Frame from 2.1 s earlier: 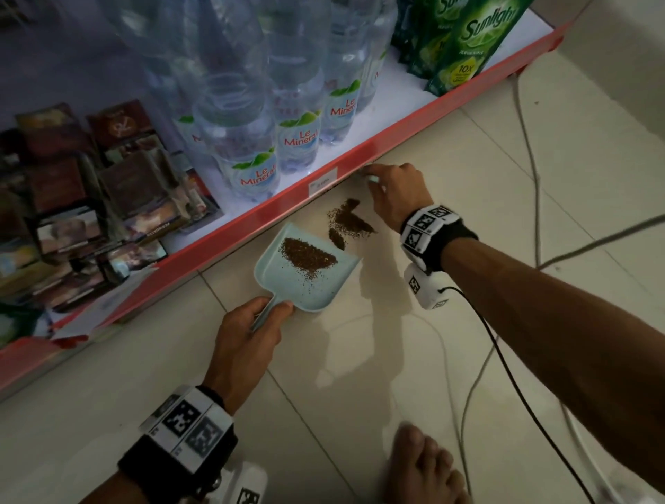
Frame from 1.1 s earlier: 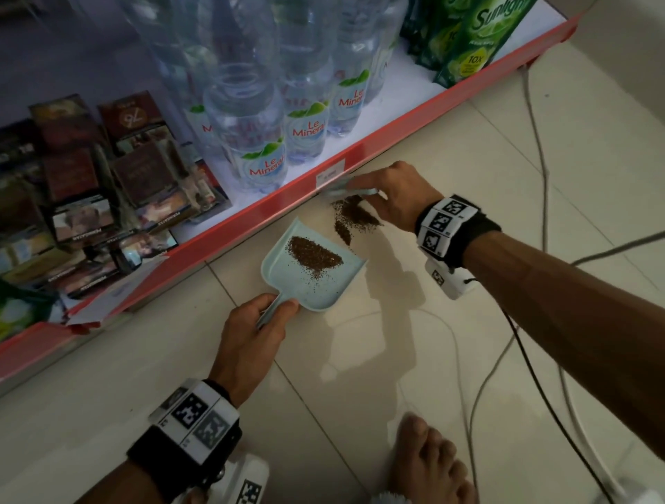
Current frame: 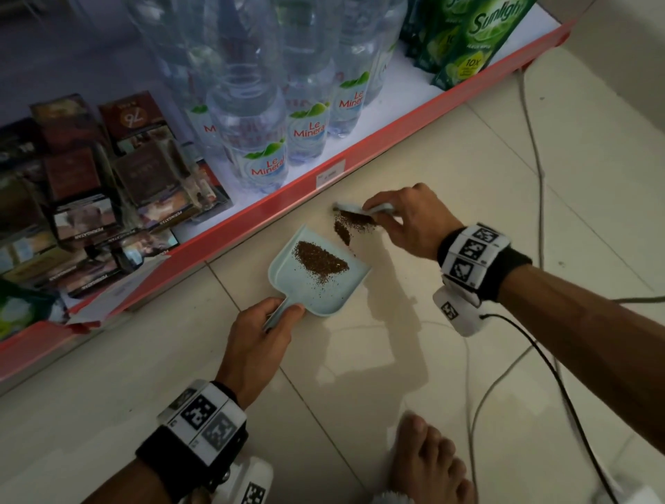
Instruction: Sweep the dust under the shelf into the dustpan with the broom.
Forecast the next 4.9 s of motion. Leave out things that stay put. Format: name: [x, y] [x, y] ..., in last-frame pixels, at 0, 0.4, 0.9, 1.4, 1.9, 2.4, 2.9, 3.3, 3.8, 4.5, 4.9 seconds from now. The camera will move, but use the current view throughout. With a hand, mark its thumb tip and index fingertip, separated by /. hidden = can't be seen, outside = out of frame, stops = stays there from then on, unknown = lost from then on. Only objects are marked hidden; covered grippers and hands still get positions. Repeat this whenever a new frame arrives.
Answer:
small light blue dustpan: [317, 273] [319, 280] [319, 290] [317, 292] [307, 291] [286, 304] [285, 300] [273, 324] [260, 347] [233, 377] [235, 392]
small light blue hand brush: [359, 211] [382, 169] [379, 187] [359, 228] [347, 215] [346, 194] [396, 160] [324, 243] [289, 245] [245, 274] [235, 280]
left hand: [299, 305]/[292, 326] [301, 312]/[297, 329] [302, 324]/[293, 345] [299, 327]/[296, 343] [289, 326]/[290, 343] [269, 342]/[259, 370] [268, 336]/[260, 363] [259, 360]/[249, 390] [244, 386]/[242, 410] [217, 422]/[218, 445] [212, 437]/[212, 464]
right hand: [378, 212]/[364, 210] [396, 172]/[387, 174] [400, 186]/[387, 184] [382, 227]/[367, 223] [366, 222]/[352, 219] [367, 205]/[354, 199] [400, 170]/[391, 165] [347, 240]/[332, 239] [323, 251]/[299, 248] [282, 275]/[256, 276] [248, 282]/[233, 276]

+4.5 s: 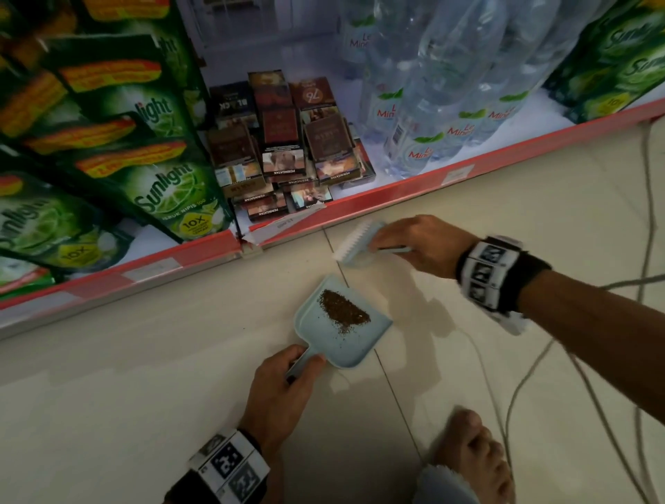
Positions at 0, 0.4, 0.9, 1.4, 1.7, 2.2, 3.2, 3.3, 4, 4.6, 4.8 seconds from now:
small light blue dustpan: [340, 322] [339, 335] [301, 331] [351, 309] [373, 303] [394, 291] [400, 285] [403, 285] [410, 284] [402, 283] [402, 287]
small light blue hand brush: [363, 242] [366, 241] [334, 254] [405, 259] [468, 243] [427, 234] [475, 248] [494, 228] [528, 229] [514, 229] [484, 246]
left hand: [322, 354]/[317, 374] [316, 365]/[312, 386] [277, 369]/[268, 393] [327, 337]/[314, 361] [350, 329]/[333, 351] [369, 315]/[353, 337] [377, 309]/[357, 328] [378, 309]/[360, 328] [382, 309]/[372, 329] [377, 308]/[361, 326] [377, 312]/[360, 330]
right hand: [395, 250]/[371, 246] [378, 245]/[365, 237] [347, 246]/[348, 245] [424, 252]/[425, 246] [487, 236]/[484, 231] [448, 223]/[449, 228] [501, 248]/[489, 240] [517, 230]/[507, 223] [543, 241]/[528, 236] [531, 239]/[515, 239] [499, 256]/[484, 250]

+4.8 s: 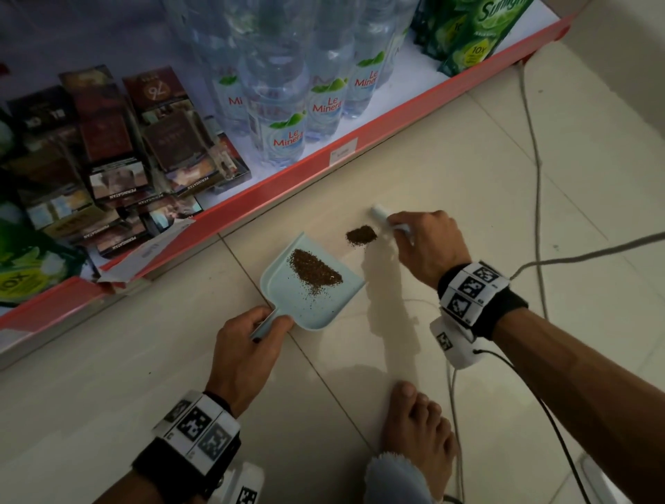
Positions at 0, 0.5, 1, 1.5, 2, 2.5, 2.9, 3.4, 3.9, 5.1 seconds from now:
small light blue dustpan: [311, 284] [301, 298] [300, 295] [275, 306] [274, 317] [307, 300] [320, 292] [347, 272] [358, 267] [354, 272]
small light blue hand brush: [387, 220] [379, 219] [360, 219] [366, 210] [352, 240] [398, 179] [369, 231] [392, 213] [378, 233] [379, 232]
left hand: [289, 317]/[275, 341] [279, 332]/[269, 358] [279, 328]/[267, 354] [254, 339]/[242, 370] [250, 349]/[242, 375] [281, 335]/[271, 353] [295, 322]/[290, 330] [330, 291]/[317, 313] [343, 285]/[326, 310] [342, 294]/[333, 314]
right hand: [401, 228]/[388, 223] [393, 216]/[385, 209] [380, 205]/[376, 202] [384, 196]/[376, 197] [372, 224]/[366, 222] [411, 175]/[401, 170] [391, 230]/[376, 224] [406, 215]/[400, 215] [393, 230]/[385, 228] [393, 230]/[385, 231]

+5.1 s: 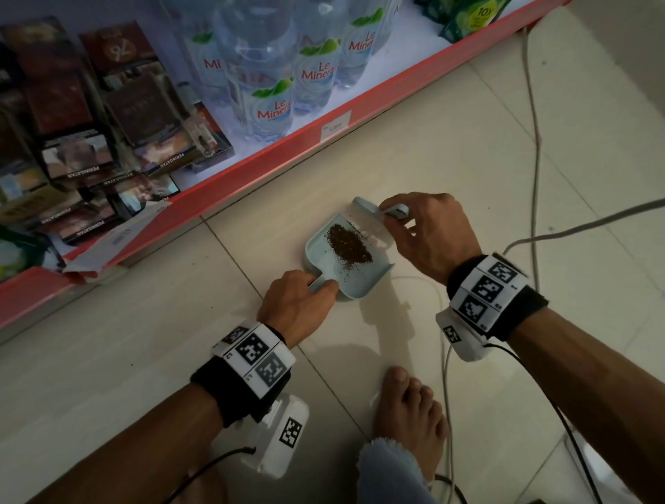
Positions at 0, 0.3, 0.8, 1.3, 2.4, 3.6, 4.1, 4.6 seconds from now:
small light blue dustpan: [347, 257] [342, 261] [324, 283] [315, 285] [297, 295] [319, 292] [317, 292] [330, 285]
small light blue hand brush: [374, 215] [356, 241] [343, 203] [415, 180] [359, 227] [413, 221] [381, 189] [381, 219]
left hand: [334, 280]/[325, 301] [332, 280]/[322, 301] [306, 313]/[305, 327] [295, 316]/[292, 333] [273, 329]/[269, 345] [294, 323]/[286, 337] [293, 323]/[285, 336] [309, 312]/[299, 326]
right hand: [388, 213]/[380, 214] [367, 235]/[361, 234] [362, 208]/[352, 203] [432, 186]/[423, 182] [381, 225]/[369, 219] [421, 228]/[417, 239] [397, 196]/[387, 191] [402, 221]/[387, 216]

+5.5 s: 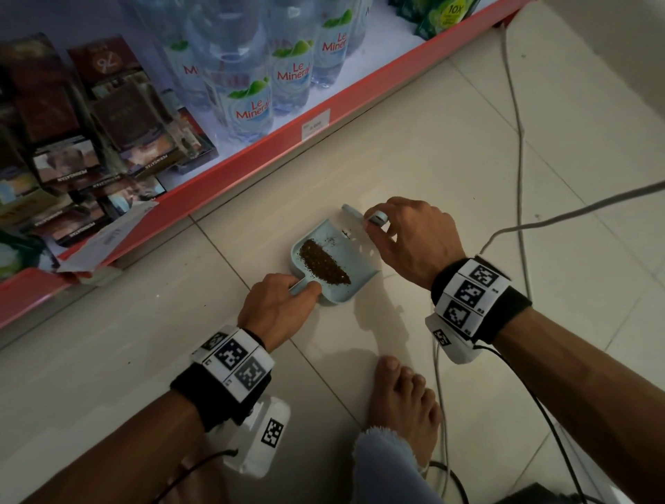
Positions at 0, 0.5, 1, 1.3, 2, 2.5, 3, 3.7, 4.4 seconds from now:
small light blue dustpan: [332, 263] [329, 262] [325, 265] [324, 266] [319, 267] [315, 271] [311, 276] stops
small light blue hand brush: [359, 219] [352, 233] [347, 234] [348, 240] [345, 231] [340, 230] [340, 227] [334, 234] [333, 249]
left hand: [315, 281]/[308, 299] [311, 282]/[302, 302] [310, 284]/[298, 309] [309, 285]/[295, 309] [306, 287]/[293, 313] [302, 294]/[288, 320] [300, 295]/[286, 321] [296, 295]/[283, 322] [295, 298]/[283, 323]
right hand: [369, 218]/[369, 225] [357, 225]/[361, 233] [356, 219]/[358, 228] [353, 226]/[354, 233] [356, 225]/[355, 229] [351, 221]/[349, 225] [352, 226]/[347, 229] [343, 230]/[342, 233] [342, 233]/[341, 236]

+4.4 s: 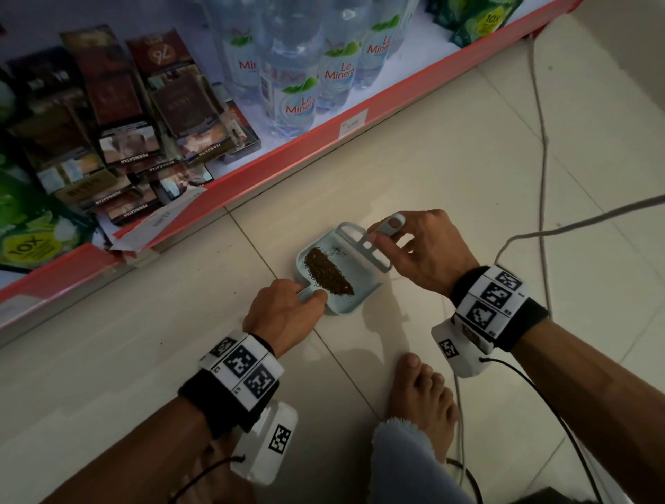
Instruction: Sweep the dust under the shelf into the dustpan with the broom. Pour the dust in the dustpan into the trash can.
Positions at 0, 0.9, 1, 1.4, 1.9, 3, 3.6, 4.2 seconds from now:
small light blue dustpan: [337, 270] [341, 265] [347, 263] [349, 246] [185, 289] hidden hidden hidden
small light blue hand brush: [365, 244] [376, 238] [385, 232] [368, 206] [168, 255] hidden hidden hidden
left hand: [324, 289]/[313, 313] [327, 284]/[315, 306] [331, 282]/[321, 302] [326, 272]/[326, 291] [162, 345]/[171, 364] unknown
right hand: [375, 229]/[372, 232] [389, 228]/[384, 233] [399, 220]/[394, 227] [385, 186]/[380, 197] [164, 232]/[187, 242] unknown

